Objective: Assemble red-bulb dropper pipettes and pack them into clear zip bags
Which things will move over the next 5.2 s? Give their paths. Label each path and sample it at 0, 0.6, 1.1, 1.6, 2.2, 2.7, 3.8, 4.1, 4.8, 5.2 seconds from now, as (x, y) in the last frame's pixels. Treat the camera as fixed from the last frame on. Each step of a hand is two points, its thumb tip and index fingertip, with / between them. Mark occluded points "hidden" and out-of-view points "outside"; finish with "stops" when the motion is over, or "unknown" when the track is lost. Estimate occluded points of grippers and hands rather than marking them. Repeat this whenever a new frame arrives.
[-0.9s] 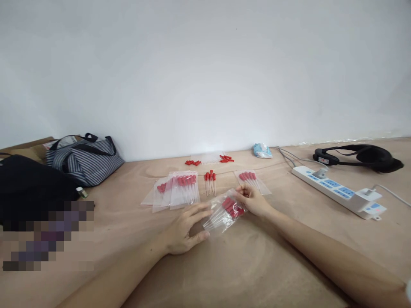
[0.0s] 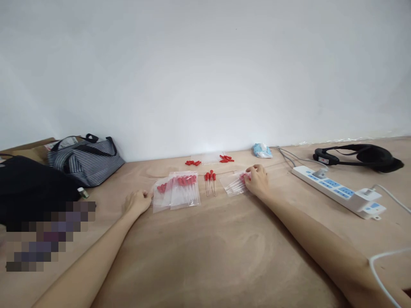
clear zip bag: (154, 192) (190, 184) (214, 223) (206, 217) (207, 217) (206, 218) (208, 214) stops
red-bulb dropper pipette: (211, 180) (211, 180) (211, 180) (211, 180) (211, 180) (211, 180) (211, 180) (211, 180) (217, 177) (242, 190)
left hand: (151, 192)/(148, 197) (180, 191)/(183, 187) (213, 236)/(219, 220) (216, 241)/(219, 216) (216, 241)/(220, 218) (215, 236)/(218, 214) (199, 230)/(204, 211) stops
right hand: (248, 176)/(247, 173) (221, 195)/(221, 191) (217, 211)/(211, 202) (233, 216)/(227, 214) (234, 226)/(226, 224) (231, 238)/(221, 220) (229, 209)/(225, 211) (219, 175)/(218, 177) (220, 164)/(220, 169) (254, 175)/(253, 181)

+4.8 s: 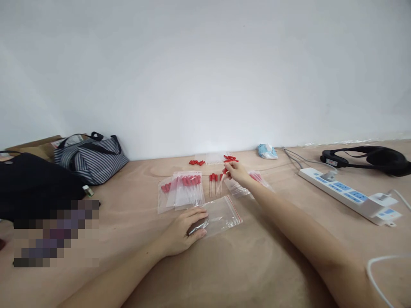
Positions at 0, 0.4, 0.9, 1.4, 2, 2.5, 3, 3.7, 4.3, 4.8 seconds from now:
red-bulb dropper pipette: (222, 177) (250, 191) (223, 211) (222, 217) stops
red-bulb dropper pipette: (216, 184) (216, 184) (216, 184) (216, 184) (219, 180) (252, 195) (231, 202) (222, 213) stops
red-bulb dropper pipette: hidden (216, 184) (216, 184) (216, 184) (216, 184) (216, 184) (216, 184) (216, 184) (225, 177) (248, 192)
left hand: (204, 231)/(210, 217) (205, 231)/(210, 215) (206, 230)/(211, 211) (208, 229)/(208, 220) (199, 233)/(203, 228) (202, 233)/(207, 224) (204, 232)/(213, 210) (206, 234)/(218, 217) stops
right hand: (225, 164)/(225, 169) (261, 176)/(259, 182) (234, 203)/(234, 201) (236, 192)/(234, 192) (221, 171)/(221, 174) (261, 180)/(263, 185) (242, 196)/(243, 197) (226, 180)/(223, 180) (234, 169)/(232, 170) (256, 181)/(258, 183)

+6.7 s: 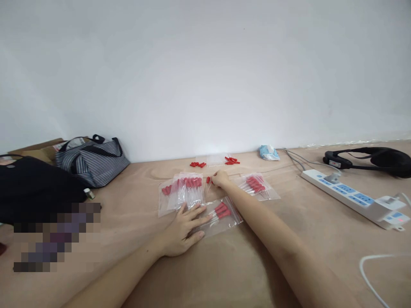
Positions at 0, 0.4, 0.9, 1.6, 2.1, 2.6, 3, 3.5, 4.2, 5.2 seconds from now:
red-bulb dropper pipette: (211, 183) (247, 184) (250, 202) (226, 221) hidden hidden hidden hidden hidden hidden
red-bulb dropper pipette: (207, 186) (207, 186) (207, 186) (207, 186) (207, 186) (205, 184) (239, 176) (255, 202) (236, 213) hidden
left hand: (202, 233)/(214, 217) (203, 234)/(219, 226) (209, 241)/(221, 229) (210, 243)/(221, 233) (210, 244)/(222, 233) (208, 245)/(219, 229) (208, 234)/(217, 221) (209, 228)/(218, 215) (210, 239)/(219, 214) (210, 231)/(219, 218)
right hand: (210, 178)/(211, 180) (251, 168)/(251, 171) (256, 189)/(257, 191) (239, 219)/(237, 219) (233, 192)/(232, 195) (206, 180)/(205, 180) (246, 165)/(246, 162) (262, 186)/(261, 185) (240, 207)/(243, 206) (242, 223)/(241, 221)

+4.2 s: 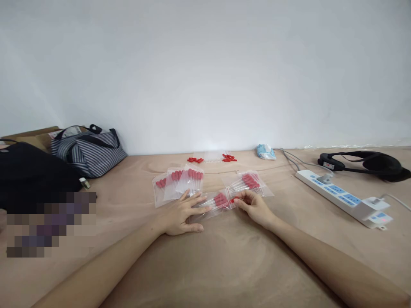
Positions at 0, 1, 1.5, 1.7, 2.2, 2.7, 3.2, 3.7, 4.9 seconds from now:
clear zip bag: (213, 204) (215, 210) (231, 228) (236, 220) (221, 189) (220, 184) (218, 185) stops
left hand: (202, 231)/(213, 208) (202, 224)/(213, 211) (212, 229)/(228, 227) (215, 213)/(228, 216) (212, 202)/(215, 197) (211, 197)/(211, 198) (210, 199)/(207, 200) (206, 196)/(209, 194) (206, 195)/(210, 194)
right hand: (233, 202)/(236, 202) (234, 216)/(233, 216) (251, 214)/(250, 209) (247, 220)/(249, 217) (226, 189)/(232, 192) (225, 199)/(225, 191) (226, 199)/(224, 193) (233, 195)/(231, 196) (214, 195)/(215, 195)

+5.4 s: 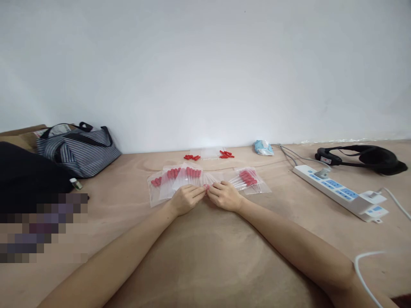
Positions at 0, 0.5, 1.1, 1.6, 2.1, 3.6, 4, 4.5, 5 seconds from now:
clear zip bag of red droppers: (189, 176) (189, 176) (191, 179) (182, 184) (207, 180) (209, 184) stops
left hand: (203, 194)/(207, 195) (203, 195)/(206, 196) (191, 174)/(188, 168) (192, 170)/(185, 170) (196, 185)/(193, 181) (199, 199)/(205, 198) (196, 199)/(199, 199) (201, 197)/(202, 198) (202, 198)/(204, 198)
right hand: (207, 195)/(209, 195) (226, 193)/(227, 195) (217, 193)/(217, 193) (219, 184)/(220, 184) (206, 187)/(204, 182) (224, 196)/(220, 197) (225, 194)/(221, 196) (214, 196)/(213, 198) (212, 196)/(211, 197)

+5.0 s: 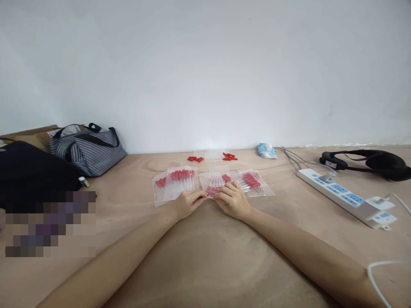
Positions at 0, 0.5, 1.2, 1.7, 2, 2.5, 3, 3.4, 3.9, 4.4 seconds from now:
right hand: (216, 197)/(215, 198) (208, 199)/(209, 199) (224, 196)/(224, 198) (219, 196)/(219, 197) (215, 195)/(213, 195) (211, 195)/(211, 197) (225, 192)/(227, 193) (225, 192)/(225, 193) (225, 191)/(224, 193) (217, 194)/(217, 196)

